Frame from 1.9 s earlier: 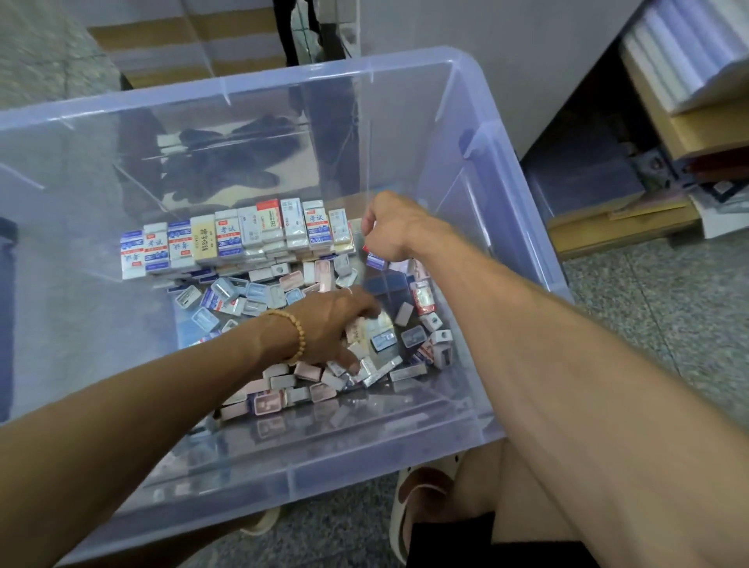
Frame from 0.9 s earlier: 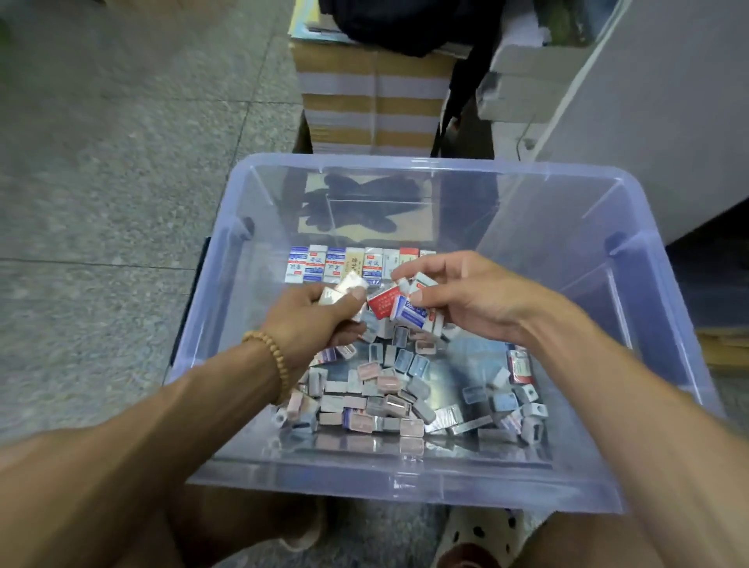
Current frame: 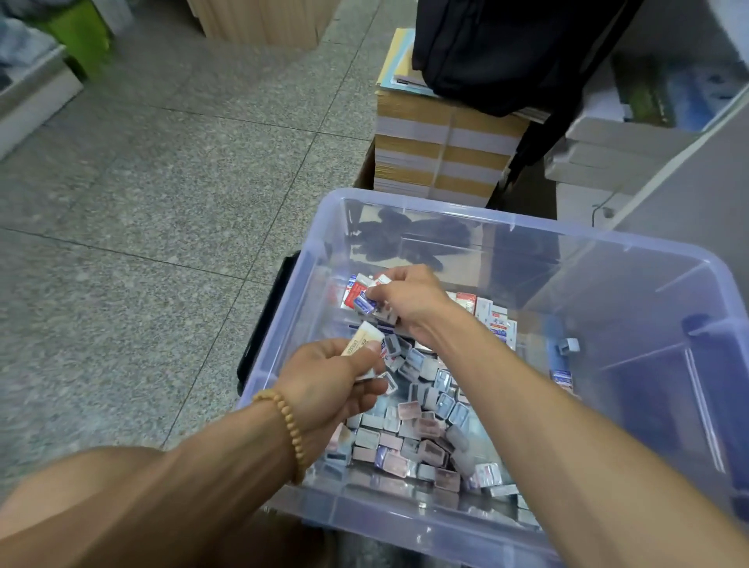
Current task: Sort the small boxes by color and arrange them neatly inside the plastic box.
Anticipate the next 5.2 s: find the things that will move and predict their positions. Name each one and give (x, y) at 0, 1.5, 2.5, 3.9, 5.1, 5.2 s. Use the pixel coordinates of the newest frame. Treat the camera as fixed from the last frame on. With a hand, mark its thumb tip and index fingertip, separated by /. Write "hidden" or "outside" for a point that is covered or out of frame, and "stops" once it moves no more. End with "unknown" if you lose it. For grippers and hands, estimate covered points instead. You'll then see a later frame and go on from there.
blue and white small box: (366, 305) (399, 291) (391, 296) stops
tan small box: (363, 341) (374, 330) (374, 333) (413, 307) (406, 297) (406, 293)
white small box: hidden hidden hidden (385, 350) (426, 302) (426, 296)
left hand: (379, 344)/(378, 352) (391, 330)/(390, 336) (391, 334)/(392, 341) (388, 353)/(397, 348) (397, 312)/(404, 296) (395, 307)/(403, 292)
right hand: (364, 297)/(370, 291) (396, 289)/(405, 289) (386, 335)/(390, 301) (428, 301)/(427, 309) (426, 319)/(429, 305) (426, 309)/(428, 298)

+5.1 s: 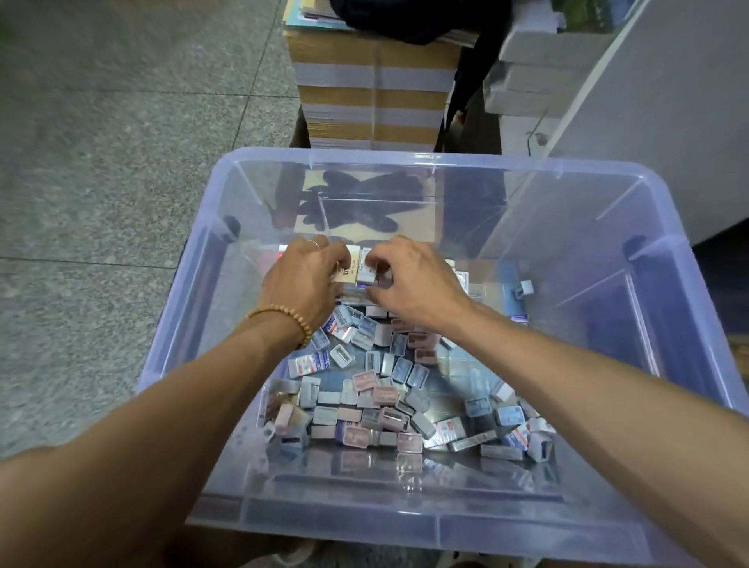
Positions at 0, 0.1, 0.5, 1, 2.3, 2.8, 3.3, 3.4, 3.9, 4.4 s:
blue and white small box: hidden hidden hidden hidden hidden (485, 453) (437, 364) (433, 351) (408, 266) (388, 265)
blue and white small box: hidden hidden hidden hidden hidden (504, 448) (468, 394) (462, 383) (422, 299) (401, 290)
blue and white small box: (308, 364) (308, 364) (308, 364) hidden (353, 384) (386, 377) (390, 370) (389, 365) (345, 312) (336, 284)
tan small box: hidden hidden hidden hidden (304, 419) (356, 429) (365, 424) (368, 420) (357, 370) (360, 338)
tan small box: hidden hidden hidden hidden hidden hidden (395, 437) (394, 434) (378, 367) (379, 331)
left hand: (338, 282)/(343, 264) (335, 277)/(341, 259) (344, 291)/(342, 260) (303, 433)/(322, 358) (336, 424)/(338, 395) (386, 418)/(387, 406) (396, 424)/(395, 411) (393, 413)/(395, 405) (373, 350)/(369, 338) (371, 316)/(352, 292)
right hand: (368, 286)/(370, 270) (367, 275)/(368, 262) (376, 286)/(370, 267) (426, 381)/(417, 350) (488, 460)/(451, 425) (489, 447)/(480, 437) (445, 380)/(457, 378) (442, 368)/(449, 366) (409, 281)/(407, 284) (392, 268)/(395, 272)

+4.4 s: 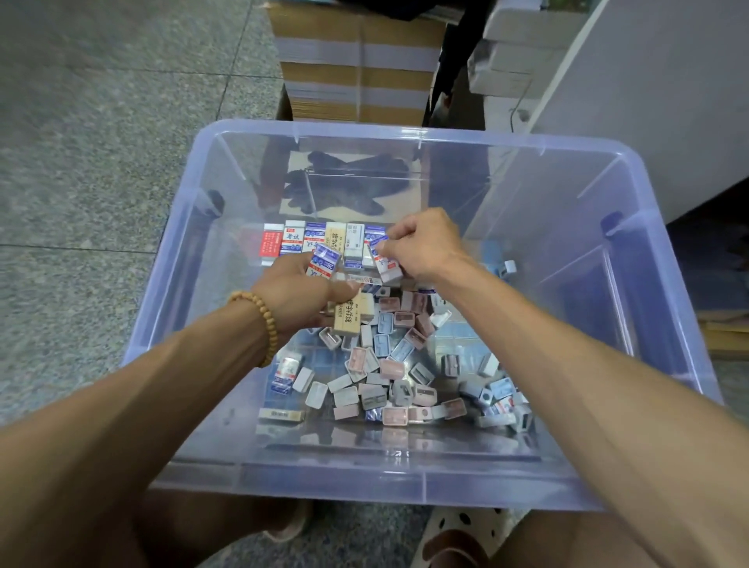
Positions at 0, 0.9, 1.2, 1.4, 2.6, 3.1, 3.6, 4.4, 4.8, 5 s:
blue and white small box: (387, 267) (393, 248) stops
blue and white small box: (323, 261) (332, 256) (331, 249) (339, 256) (347, 246) (346, 247) (352, 255) (352, 245) (357, 246) (366, 252)
tan small box: (348, 314) (360, 303) (363, 292) (369, 299) (416, 247) stops
tan small box: (366, 307) (380, 296) hidden hidden (380, 289) (381, 289) (383, 297) (445, 265) (444, 257) (449, 260)
blue and white small box: hidden hidden (388, 279) (393, 284) (443, 247) (476, 242) (446, 264) hidden hidden hidden
blue and white small box: hidden hidden (380, 261) (388, 269) (388, 259) (389, 259) (394, 267) (397, 250) (405, 259) (414, 271)
left hand: (358, 291)/(339, 269) (368, 282)/(359, 268) (368, 272)/(370, 262) (373, 279)/(376, 268) (375, 262)/(348, 247) (375, 261)/(346, 247) (382, 271)/(354, 256) (385, 253)/(341, 240) (387, 263)/(363, 257) (396, 275)/(381, 271)
right hand: (378, 246)/(381, 249) (397, 240)/(409, 252) (385, 265)/(391, 279) (385, 297)/(390, 289) (418, 231)/(436, 252) (470, 244)/(473, 241) (439, 265)/(450, 267) (447, 279)/(448, 287) (445, 264)/(451, 284) (477, 253)/(480, 275)

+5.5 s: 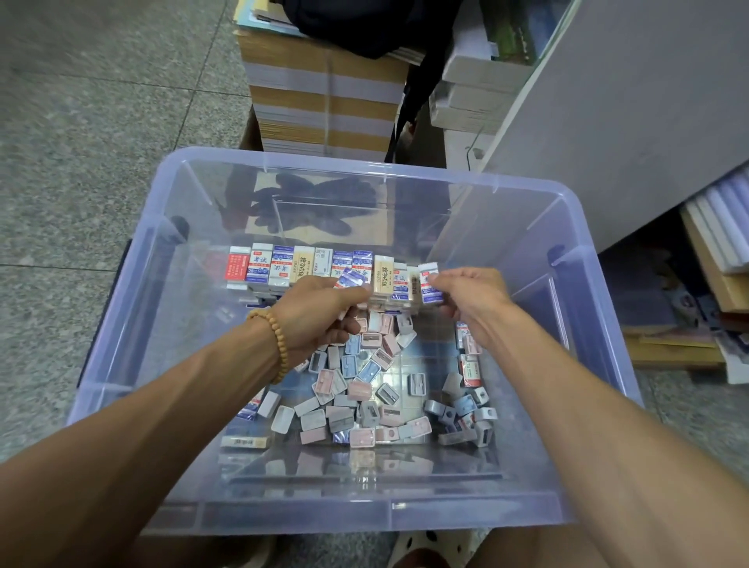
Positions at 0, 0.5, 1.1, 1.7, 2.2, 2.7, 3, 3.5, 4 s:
blue and white small box: (350, 281) (361, 307) (320, 264) (236, 258) stops
left hand: (369, 290)/(363, 299) (364, 300)/(352, 292) (294, 323)/(290, 329) (272, 332)/(271, 353) (294, 327)/(293, 350) (365, 371)/(364, 352) (349, 414)/(365, 382) (322, 409)/(332, 377) (295, 404)/(313, 384)
right hand: (428, 280)/(431, 282) (433, 262)/(440, 286) (316, 261)/(325, 260) (238, 278)/(241, 259) (294, 276)/(298, 277) (442, 364)/(443, 351) (468, 403)/(444, 380) (485, 416)/(446, 388) (468, 434)/(458, 424)

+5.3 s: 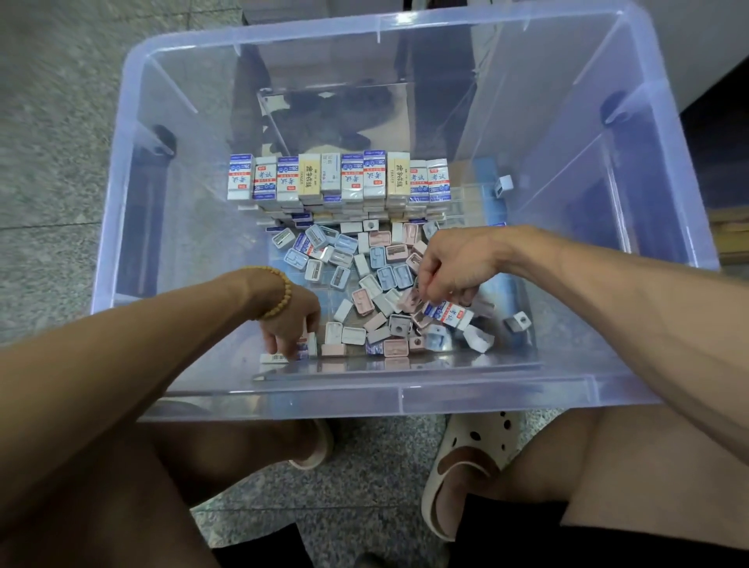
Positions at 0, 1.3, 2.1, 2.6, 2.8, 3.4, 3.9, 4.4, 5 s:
blue and white small box: (448, 314) (429, 278) (341, 163) (324, 143) stops
pale small box with red end: hidden (432, 243) (381, 144) (358, 126) (357, 163) (257, 170) stops
blue and white small box: hidden (385, 333) (331, 267) (301, 204) (292, 205) (282, 224) (287, 173) (270, 164) hidden
blue and white small box: hidden hidden (303, 260) (274, 210) (265, 210) (251, 240) (255, 228) (267, 207) (294, 157)
tan small box: (275, 357) hidden (303, 301) (299, 245) (292, 248) (280, 272) (281, 220) (288, 211) (332, 161)
left hand: (283, 351)/(308, 335) (382, 352)/(401, 335) (329, 283)/(328, 269) (311, 222)/(299, 206) (302, 220)/(290, 210) (290, 248)/(280, 230) (290, 243)/(283, 225) (289, 216)/(294, 203) (306, 171)/(292, 157)
right hand: (432, 299)/(430, 302) (423, 262)/(416, 264) (364, 163)/(361, 158) (356, 122)/(344, 133) (349, 136)/(346, 149) (281, 150)/(272, 166) (297, 167)/(303, 171) (294, 192)/(296, 211) (347, 144)/(348, 166)

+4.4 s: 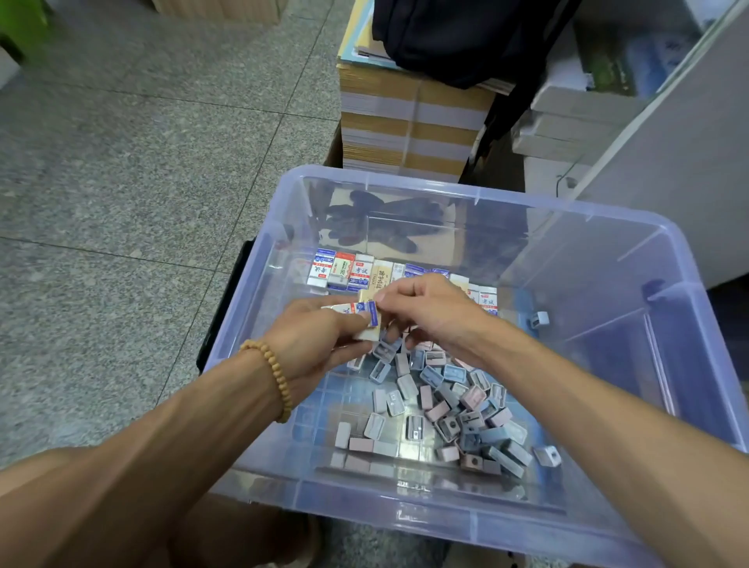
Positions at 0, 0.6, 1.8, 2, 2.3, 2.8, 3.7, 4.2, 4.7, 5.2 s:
blue and white small box: (356, 312) (375, 268) (398, 277) (399, 280) hidden hidden hidden hidden (397, 278) (397, 278)
tan small box: (370, 316) (403, 275) (417, 282) stops
left hand: (368, 320)/(374, 309) (382, 279)/(373, 265) (402, 299)/(396, 273) (400, 298)/(396, 270) (416, 303)/(420, 274) (415, 301)/(422, 271) (414, 298)/(421, 272) (415, 297)/(418, 268) (366, 379)/(362, 344) (365, 369)/(396, 341)
right hand: (374, 298)/(372, 315) (419, 263)/(416, 281) (425, 298)/(420, 289) (445, 285)/(437, 276) (462, 330)/(467, 295) (480, 306)/(493, 284) (471, 314)/(469, 287) (474, 315)/(472, 285) (530, 382)/(518, 360) (531, 397)/(514, 376)

